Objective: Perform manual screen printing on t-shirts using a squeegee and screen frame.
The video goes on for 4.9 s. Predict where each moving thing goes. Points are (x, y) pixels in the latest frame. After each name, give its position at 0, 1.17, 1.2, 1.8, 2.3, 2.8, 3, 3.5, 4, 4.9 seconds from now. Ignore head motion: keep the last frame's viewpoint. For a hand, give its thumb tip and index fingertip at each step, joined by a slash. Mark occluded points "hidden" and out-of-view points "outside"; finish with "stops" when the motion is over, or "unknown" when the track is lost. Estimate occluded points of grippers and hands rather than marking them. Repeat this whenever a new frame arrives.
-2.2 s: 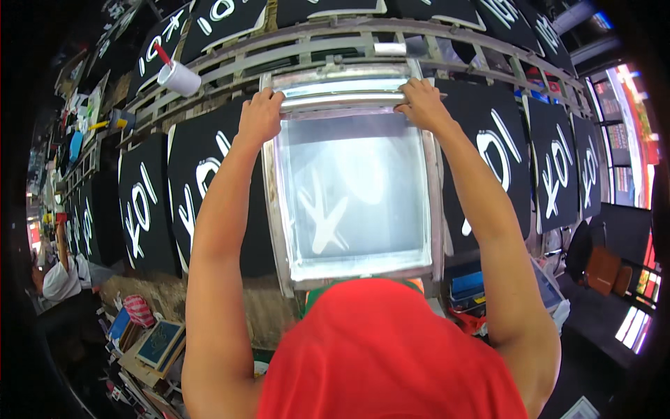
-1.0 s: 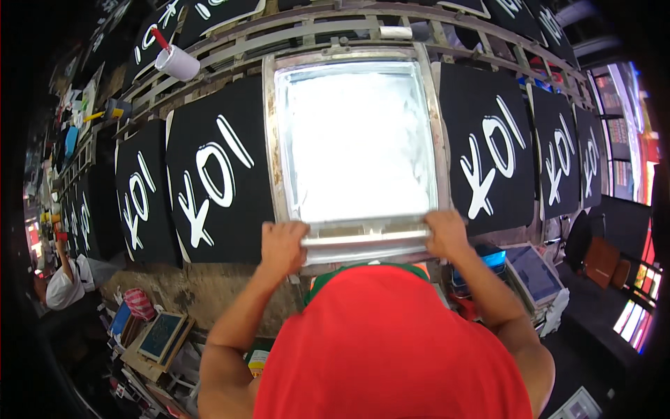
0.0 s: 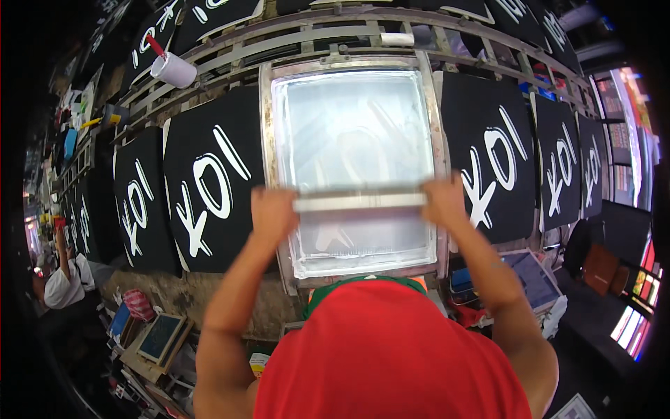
metal-handled squeegee: (360, 200) (361, 243) (361, 242) (356, 189) (345, 77) (346, 76) (347, 76) (351, 78) (362, 211) (369, 175)
screen printing frame: (357, 170) (357, 170) (357, 170) (357, 170) (357, 170) (357, 170) (357, 170) (357, 170) (357, 170) (393, 165)
left hand: (288, 208)/(294, 195) (315, 257)/(302, 241) (316, 256)/(303, 240) (312, 191)/(289, 182) (284, 90)/(285, 72) (286, 89)/(284, 71) (286, 90)/(285, 71) (291, 90)/(292, 75) (297, 223)/(301, 207) (342, 235)/(323, 227)
right hand: (427, 203)/(421, 189) (413, 245)/(418, 224) (412, 244)/(418, 223) (399, 185)/(418, 168) (392, 83)/(403, 65) (392, 84)/(405, 62) (393, 84)/(404, 61) (410, 83)/(408, 72) (428, 213)/(423, 201) (480, 224)/(464, 232)

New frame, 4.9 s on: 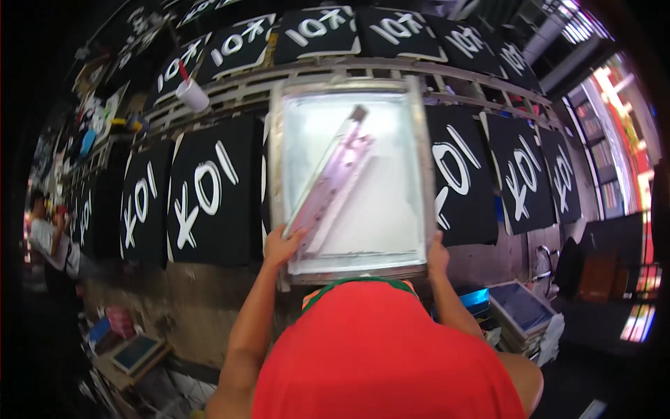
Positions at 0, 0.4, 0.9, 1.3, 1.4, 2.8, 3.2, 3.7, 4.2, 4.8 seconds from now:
metal-handled squeegee: (330, 180) (425, 177) (435, 172) (436, 173) (439, 172) (457, 241) (436, 130) (456, 245) (431, 122) (455, 238)
screen printing frame: (352, 176) (431, 179) (438, 177) (437, 176) (439, 174) (447, 169) stops
left hand: (304, 227)/(291, 226) (407, 221)/(389, 222) (423, 212)/(402, 216) (425, 209)/(403, 211) (427, 207)/(403, 209) (413, 250)/(417, 234) (394, 129)/(395, 123) (410, 248)/(411, 237) (390, 121)/(389, 112) (419, 247)/(411, 226)
right hand: (439, 229)/(428, 244) (501, 220)/(491, 239) (501, 216)/(493, 229) (506, 218)/(500, 227) (505, 217)/(501, 227) (494, 244)/(488, 233) (472, 134)/(465, 125) (494, 242)/(487, 233) (469, 125)/(463, 120) (487, 238)/(487, 225)

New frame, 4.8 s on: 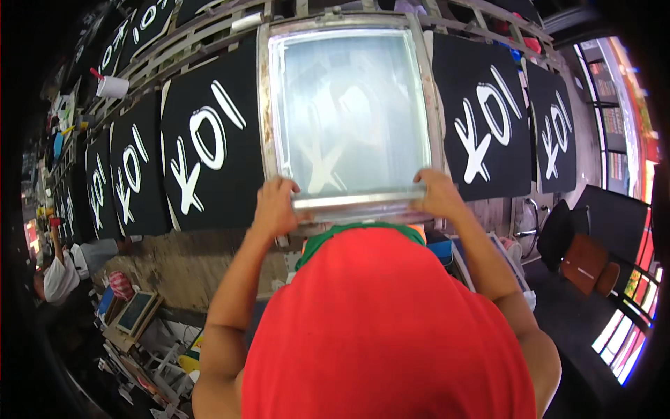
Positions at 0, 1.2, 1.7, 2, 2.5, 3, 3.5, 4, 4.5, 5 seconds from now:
metal-handled squeegee: (358, 201) (340, 61) (343, 90) (358, 209) (340, 41) (359, 212) (342, 42) (359, 211) (353, 189) (344, 98)
left hand: (307, 212)/(294, 189) (281, 63)/(284, 53) (278, 101)/(282, 89) (292, 222)/(298, 209) (279, 50)/(284, 44) (293, 218)/(299, 199) (280, 53)/(284, 44) (293, 220)/(298, 205) (311, 196)/(294, 182) (290, 107)/(279, 89)
right hand: (412, 202)/(417, 183) (401, 62)/(394, 52) (406, 91)/(401, 82) (421, 209)/(419, 196) (402, 43)/(396, 36) (422, 209)/(415, 196) (400, 48)/(397, 39) (419, 211)/(417, 198) (398, 186)/(412, 169) (394, 96)/(407, 82)

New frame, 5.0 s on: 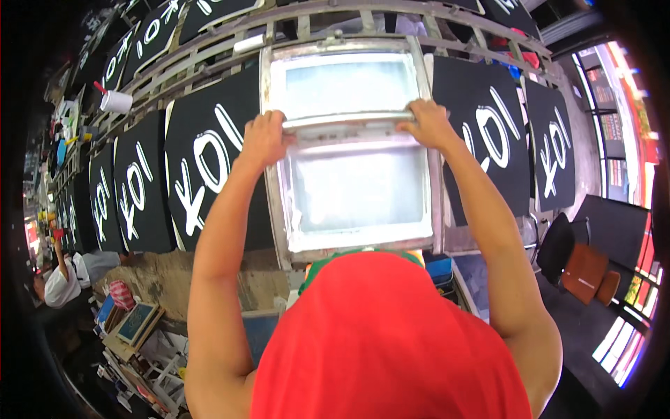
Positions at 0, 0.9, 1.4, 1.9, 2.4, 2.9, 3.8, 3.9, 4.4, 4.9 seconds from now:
metal-handled squeegee: (347, 127) (343, 60) (343, 62) (351, 137) (364, 209) (339, 142) (483, 144) (484, 144) (479, 140) (500, 136)
screen printing frame: (351, 147) (351, 147) (351, 147) (351, 147) (351, 147) (369, 143) (479, 143) (479, 144) (472, 138) (478, 139)
left hand: (293, 135)/(283, 117) (288, 72)/(284, 56) (287, 71)/(285, 56) (288, 146)/(291, 135) (296, 241)/(294, 223) (310, 198)/(294, 196) (470, 184)/(445, 186) (470, 184)/(446, 185) (464, 178)/(442, 177) (459, 144)/(464, 131)
right hand: (396, 125)/(409, 109) (389, 66)/(398, 46) (392, 65)/(397, 47) (413, 143)/(410, 130) (437, 221)/(449, 205) (455, 196)/(447, 208) (535, 186)/(523, 196) (536, 186)/(525, 196) (528, 187)/(523, 194) (530, 130)/(528, 105)

